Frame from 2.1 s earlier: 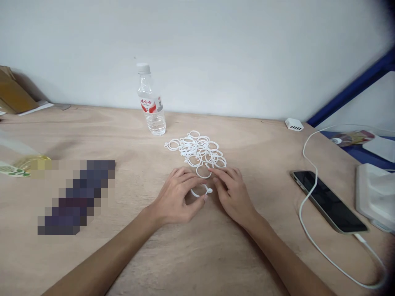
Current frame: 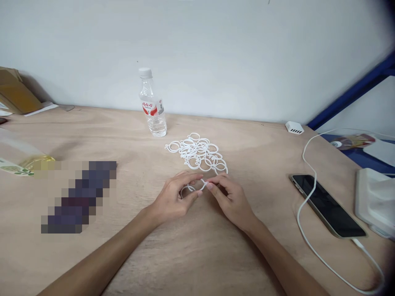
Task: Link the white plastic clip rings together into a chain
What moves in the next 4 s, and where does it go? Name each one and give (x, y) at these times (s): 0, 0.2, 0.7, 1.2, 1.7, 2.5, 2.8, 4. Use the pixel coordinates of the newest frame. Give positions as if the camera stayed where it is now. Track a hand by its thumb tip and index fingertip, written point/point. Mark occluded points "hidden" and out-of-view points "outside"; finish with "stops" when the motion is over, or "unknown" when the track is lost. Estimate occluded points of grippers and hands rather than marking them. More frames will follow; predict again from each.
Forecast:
white plastic clip ring: (197, 185) (197, 185) (197, 185) (198, 197) (192, 216) stops
white plastic clip ring: hidden hidden (220, 166) (221, 169) (208, 177) (197, 185) (194, 189) (191, 189)
left hand: (200, 191)/(204, 177) (199, 191)/(204, 177) (199, 192)/(204, 179) (205, 201)/(206, 196) (205, 194)/(203, 168) (205, 194)/(202, 176) (200, 193)/(199, 184) (196, 195)/(194, 198)
right hand: (209, 183)/(205, 185) (208, 184)/(204, 185) (209, 185)/(207, 194) (220, 177)/(221, 175) (214, 181)/(212, 186) (208, 185)/(205, 194) (208, 184)/(204, 184) (207, 189)/(204, 205)

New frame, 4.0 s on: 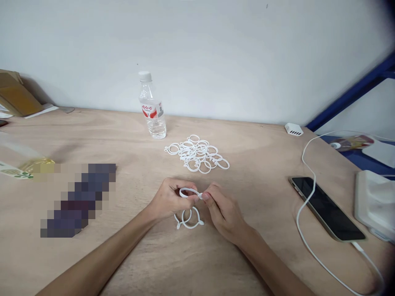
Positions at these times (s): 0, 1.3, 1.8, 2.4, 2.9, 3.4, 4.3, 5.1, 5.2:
white plastic clip ring: (190, 193) (212, 218) stops
white plastic clip ring: (223, 164) (198, 187) (194, 194) (200, 202) (202, 207) stops
white plastic clip ring: hidden hidden hidden hidden (208, 175) (197, 182) (197, 190) (199, 193) (201, 194)
left hand: (196, 198)/(193, 202) (202, 193)/(201, 176) (199, 197)/(201, 189) (207, 203)/(206, 192) (201, 187)/(207, 182) (200, 189)/(199, 173) (203, 196)/(205, 191) (199, 186)/(203, 173) (201, 189)/(203, 178)
right hand: (206, 193)/(204, 208) (200, 195)/(199, 204) (208, 187)/(199, 188) (212, 181)/(206, 171) (208, 182)/(207, 184) (200, 193)/(195, 195) (206, 183)/(201, 186) (206, 188)/(202, 190) (208, 184)/(204, 187)

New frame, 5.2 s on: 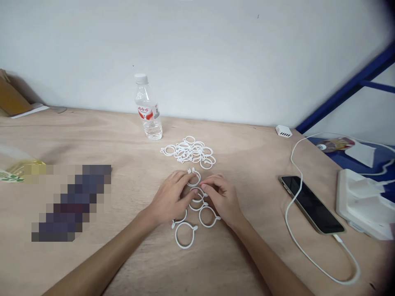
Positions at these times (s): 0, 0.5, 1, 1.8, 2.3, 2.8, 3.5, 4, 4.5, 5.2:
white plastic clip ring: (196, 194) (185, 206) stops
white plastic clip ring: (193, 175) (185, 169) (194, 195) (191, 187) (188, 182) (188, 182) (188, 183) (188, 184) (199, 222) (199, 222)
left hand: (196, 189)/(199, 178) (185, 176)/(188, 173) (185, 192)/(196, 199) (196, 195)/(197, 177) (195, 191)/(194, 171) (196, 194)/(193, 171) (196, 194)/(198, 182) (195, 195)/(198, 182) (188, 177)/(193, 173) (188, 191)/(189, 182)
right hand: (203, 184)/(200, 187) (196, 195)/(189, 195) (206, 175)/(199, 170) (200, 185)/(197, 182) (199, 183)/(195, 182) (200, 184)/(194, 181) (199, 185)/(194, 183) (199, 185)/(194, 185) (200, 189)/(197, 200) (204, 179)/(200, 179)

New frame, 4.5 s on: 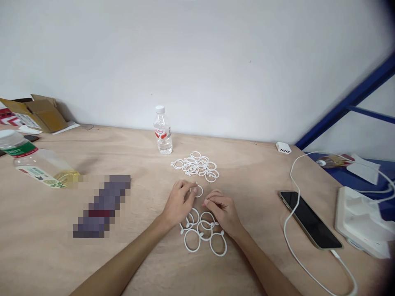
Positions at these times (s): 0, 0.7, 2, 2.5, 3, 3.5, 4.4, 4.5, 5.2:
white plastic clip ring: (197, 191) (196, 194) (196, 197) (199, 208) (201, 204) (201, 204) (201, 204) hidden hidden
white plastic clip ring: hidden hidden (210, 176) (210, 176) (204, 183) (196, 193) (198, 198) (198, 199) (200, 203)
white plastic clip ring: hidden hidden hidden hidden (215, 173) (215, 173) (215, 173) (215, 173) (210, 181)
left hand: (195, 188)/(199, 185) (195, 201)/(196, 193) (202, 203)/(202, 194) (206, 216)/(208, 200) (200, 194)/(202, 184) (199, 195)/(201, 186) (202, 199)/(203, 195) (202, 201)/(203, 190) (202, 200)/(203, 195)
right hand: (205, 199)/(203, 209) (209, 190)/(205, 190) (205, 193)/(202, 195) (210, 183)/(206, 178) (204, 193)/(203, 193) (207, 194)/(204, 188) (206, 191)/(202, 193) (213, 187)/(209, 183) (216, 186)/(213, 186)

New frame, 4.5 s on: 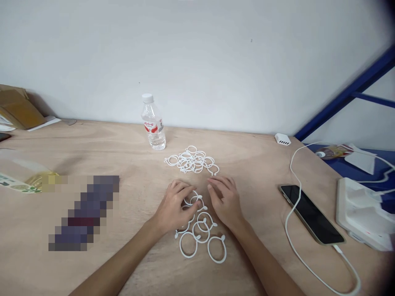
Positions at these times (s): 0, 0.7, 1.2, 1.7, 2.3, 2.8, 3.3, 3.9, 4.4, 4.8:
white plastic clip ring: (213, 169) (208, 178) (192, 194) (191, 194) (194, 201) hidden hidden hidden hidden hidden
white plastic clip ring: hidden hidden hidden (209, 171) (209, 173) (208, 176) (213, 182) (193, 188) (192, 193) (193, 193)
left hand: (199, 201)/(199, 189) (199, 200)/(200, 195) (199, 202)/(198, 183) (197, 198)/(198, 188) (199, 201)/(203, 194) (195, 195)/(200, 191) (194, 192)/(199, 189) (193, 191)/(195, 181) (196, 195)/(196, 183) (196, 197)/(197, 188)
right hand: (211, 185)/(206, 181) (213, 184)/(210, 184) (203, 192)/(198, 188) (200, 193)/(195, 192) (211, 185)/(202, 179) (211, 183)/(209, 182) (215, 182)/(211, 181) (197, 199)/(189, 198) (202, 193)/(197, 188) (202, 191)/(196, 190)

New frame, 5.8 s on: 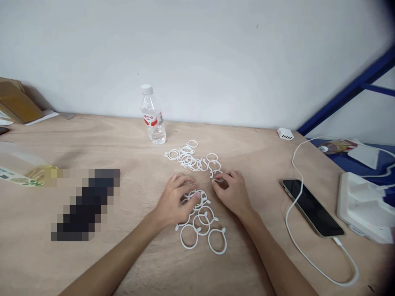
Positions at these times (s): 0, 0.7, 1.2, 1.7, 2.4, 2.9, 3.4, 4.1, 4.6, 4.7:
white plastic clip ring: (218, 176) (217, 180) (212, 171) (193, 184) (192, 184) (193, 194) hidden hidden hidden hidden
white plastic clip ring: (215, 165) (215, 165) (215, 165) (215, 165) (215, 165) (217, 165) (191, 185) (192, 186) (192, 200) (193, 200)
white plastic clip ring: (212, 158) (212, 158) (212, 158) (212, 158) (212, 158) (212, 158) (212, 158) (212, 158) (217, 168) (217, 169)
left hand: (198, 193)/(202, 189) (197, 190)/(200, 189) (199, 192)/(198, 175) (197, 192)/(194, 176) (195, 192)/(194, 176) (200, 204)/(205, 187) (198, 191)/(194, 172) (200, 194)/(199, 180) (206, 206)/(210, 192) (205, 204)/(209, 191)
right hand: (215, 180)/(215, 180) (216, 183)/(215, 187) (215, 175)/(214, 176) (203, 186)/(200, 182) (210, 179)/(206, 178) (222, 171)/(222, 169) (201, 185)/(198, 180) (207, 181)/(203, 176) (220, 174)/(218, 169) (223, 174)/(219, 172)

